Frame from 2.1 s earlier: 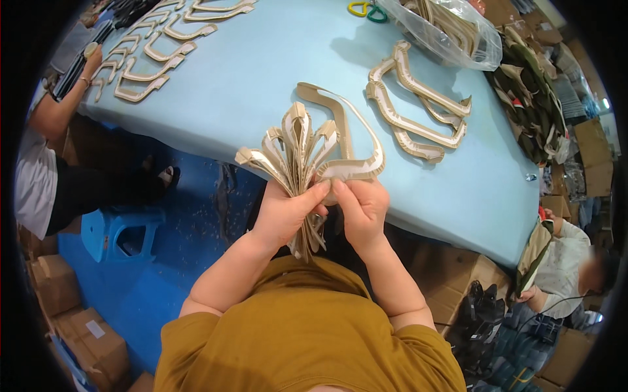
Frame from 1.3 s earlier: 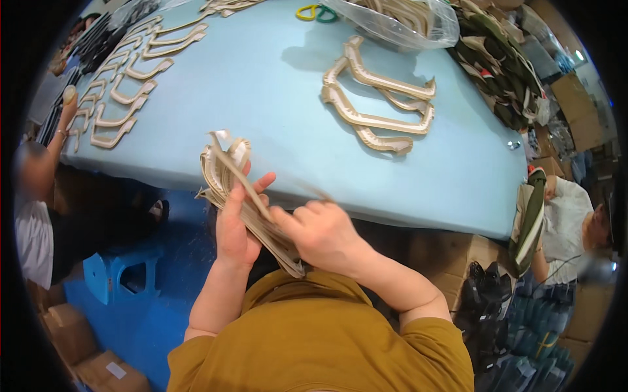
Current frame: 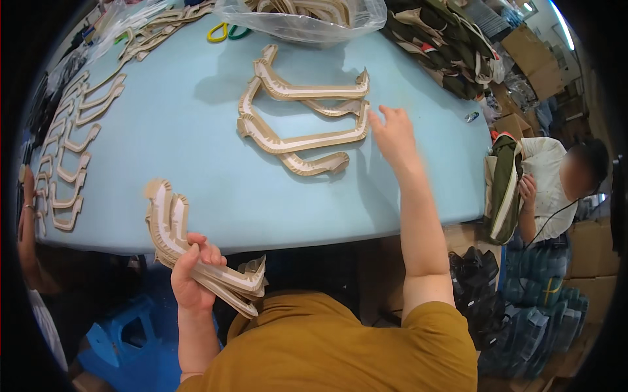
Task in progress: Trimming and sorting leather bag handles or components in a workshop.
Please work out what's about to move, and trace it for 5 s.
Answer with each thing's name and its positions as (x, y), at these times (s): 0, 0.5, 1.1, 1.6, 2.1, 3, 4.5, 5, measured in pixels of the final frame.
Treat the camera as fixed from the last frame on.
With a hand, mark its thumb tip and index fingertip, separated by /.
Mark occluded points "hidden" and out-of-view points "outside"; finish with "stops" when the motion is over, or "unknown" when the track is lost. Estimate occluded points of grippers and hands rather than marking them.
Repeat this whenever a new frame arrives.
bundle of beige leather handles: (196, 257) (197, 249) (196, 247) (194, 245) (194, 243) (222, 256) (218, 244) (199, 249)
beige handle with white stripe: (306, 142) (305, 146) (308, 155) (294, 155) (305, 115) (290, 260) (261, 251) (263, 244)
left hand: (189, 247)/(196, 234) (195, 238)/(201, 225) (196, 241)/(202, 230) (202, 239)/(209, 230) (206, 238)/(210, 229) (231, 231)/(246, 240) (251, 254)/(246, 232) (217, 243)/(223, 236)
right hand: (371, 117)/(381, 109) (351, 126)/(368, 111) (358, 153)/(378, 128) (307, 172)/(309, 149) (342, 122)/(349, 108) (309, 218)/(300, 234) (268, 247)/(272, 256) (270, 258)/(272, 254)

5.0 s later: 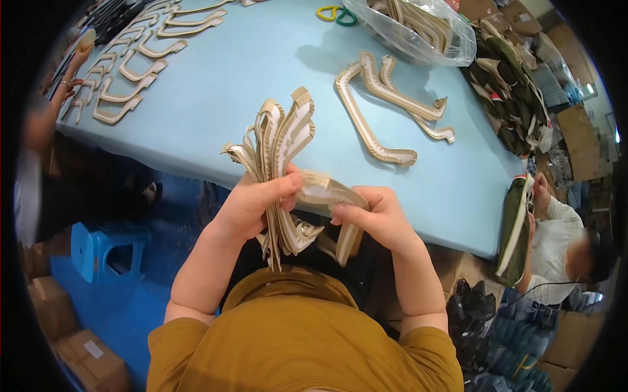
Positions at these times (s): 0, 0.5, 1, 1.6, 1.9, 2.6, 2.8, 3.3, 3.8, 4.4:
bundle of beige leather handles: (273, 176) (289, 188) (283, 187) (243, 195) (248, 203) (258, 195) (250, 195) (257, 185) (275, 190) (277, 186)
beige handle with white stripe: (336, 196) (336, 158) (316, 201) (276, 169) (286, 178) (276, 187) (261, 190) hidden hidden hidden
beige handle with white stripe: (357, 118) (357, 118) (357, 118) (357, 118) (357, 118) (357, 118) (357, 118) (351, 121) (301, 172) (294, 176)
left hand: (297, 176)/(300, 175) (317, 203)/(318, 180) (295, 178)/(295, 164) (215, 134)/(218, 134) (225, 143)/(229, 143) (246, 156)/(265, 143) (232, 147)/(245, 136) (252, 167)/(264, 149) (287, 170)/(301, 159) (307, 198)/(306, 178)
right hand: (335, 211)/(332, 211) (341, 174)/(346, 180) (303, 153)/(308, 150) (353, 209)/(362, 195) (329, 223)/(338, 212) (331, 222)/(339, 225) (331, 226)/(339, 217) (402, 163)/(409, 156) (348, 215)/(347, 215) (319, 224)/(321, 207)

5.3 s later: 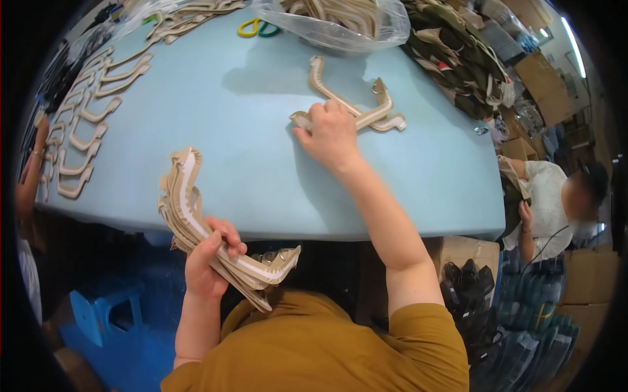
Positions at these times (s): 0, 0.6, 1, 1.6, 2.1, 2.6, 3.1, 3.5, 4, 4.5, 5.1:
bundle of beige leather handles: (211, 240) (241, 222) (229, 220) (238, 225) (238, 223) (237, 225) (239, 226) (227, 223) (203, 217) (208, 215) (199, 225)
beige handle with white stripe: (353, 123) (322, 189) (310, 182) (303, 182) (300, 181) (300, 181) (298, 183) (293, 186) (270, 144) (216, 205) hidden
beige handle with white stripe: (345, 105) (345, 105) (345, 105) (345, 105) (345, 105) (345, 105) (345, 105) (345, 105) (345, 105) (345, 105) (321, 151)
left hand: (215, 235)/(220, 231) (274, 245)/(269, 237) (264, 237)/(259, 234) (269, 232)/(266, 229) (266, 230)/(265, 227) (267, 235)/(264, 232) (262, 242)/(264, 236) (254, 236)/(253, 228) (244, 238)/(235, 207) (243, 232)/(233, 194) (206, 213)/(212, 191)
right hand: (307, 128)/(319, 115) (283, 246)/(294, 241) (275, 240)/(287, 235) (286, 234)/(284, 235) (285, 230)/(283, 231) (287, 235)/(288, 236) (287, 239)/(291, 241) (287, 250)/(276, 228) (278, 190)/(279, 170) (201, 215)/(226, 206) (293, 156)/(298, 144)

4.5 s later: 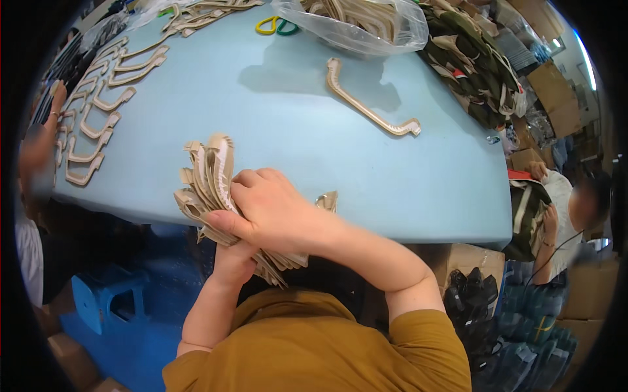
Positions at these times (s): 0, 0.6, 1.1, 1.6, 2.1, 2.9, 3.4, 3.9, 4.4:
bundle of beige leather handles: (226, 211) (215, 220) (248, 216) (256, 215) (262, 212) (269, 224) (274, 228) (258, 220) (242, 229)
beige handle with white stripe: (363, 110) (339, 152) (336, 214) (342, 211) (342, 205) (346, 206) (345, 206) (338, 226) (331, 235)
left hand: (261, 230)/(251, 191) (223, 209)/(229, 187) (272, 221)/(274, 206) (285, 232)/(281, 220) (296, 232)/(289, 214) (292, 228)/(290, 225) (296, 225)/(296, 220) (287, 236)/(284, 227) (262, 227)/(268, 214)
right hand: (219, 210)/(243, 202) (312, 156)/(317, 144) (326, 238)/(322, 218) (309, 246)/(313, 224) (300, 238)/(315, 233) (310, 239)/(315, 242) (311, 235)/(314, 239) (339, 206)/(340, 195) (344, 183)/(352, 183)

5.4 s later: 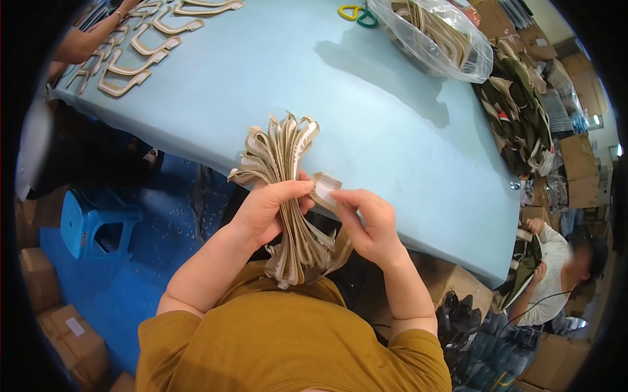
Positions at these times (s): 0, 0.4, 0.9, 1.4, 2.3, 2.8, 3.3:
bundle of beige leather handles: (286, 196) (291, 196) (279, 172) (282, 181) (287, 191) stops
beige handle with white stripe: (341, 235) (341, 233) (326, 205) (328, 206) (328, 212) (325, 207) (322, 200)
left hand: (307, 181)/(304, 177) (310, 174)/(312, 178) (314, 201)/(311, 192) (316, 210)/(311, 198) (309, 218)/(312, 194) (307, 208)/(304, 188) (309, 200)/(308, 185)
right hand: (342, 210)/(335, 189) (347, 207)/(334, 188) (336, 220)/(336, 182) (321, 225)/(322, 214) (332, 215)/(332, 214) (332, 209)/(336, 213) (328, 200)/(344, 200)

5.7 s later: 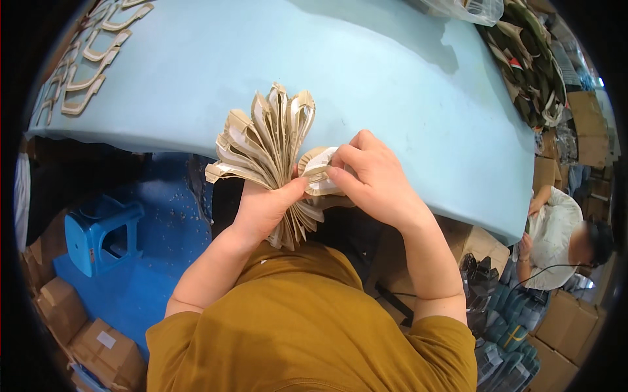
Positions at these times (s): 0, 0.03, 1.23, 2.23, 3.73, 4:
bundle of beige leather handles: (273, 165) (273, 165) (271, 165) (265, 187) (335, 177) (357, 171)
beige handle with white stripe: (321, 174) (321, 174) (317, 174) (335, 160) hidden hidden
left hand: (303, 182)/(303, 164) (301, 183)/(303, 165) (299, 178)/(297, 166) (312, 213)/(297, 174) (367, 235)/(392, 205) (382, 240)/(410, 180)
right hand: (336, 169)/(344, 165) (335, 170)/(344, 167) (337, 164)/(340, 166) (329, 176)/(335, 148) (379, 238)/(317, 139) (355, 242)/(314, 155)

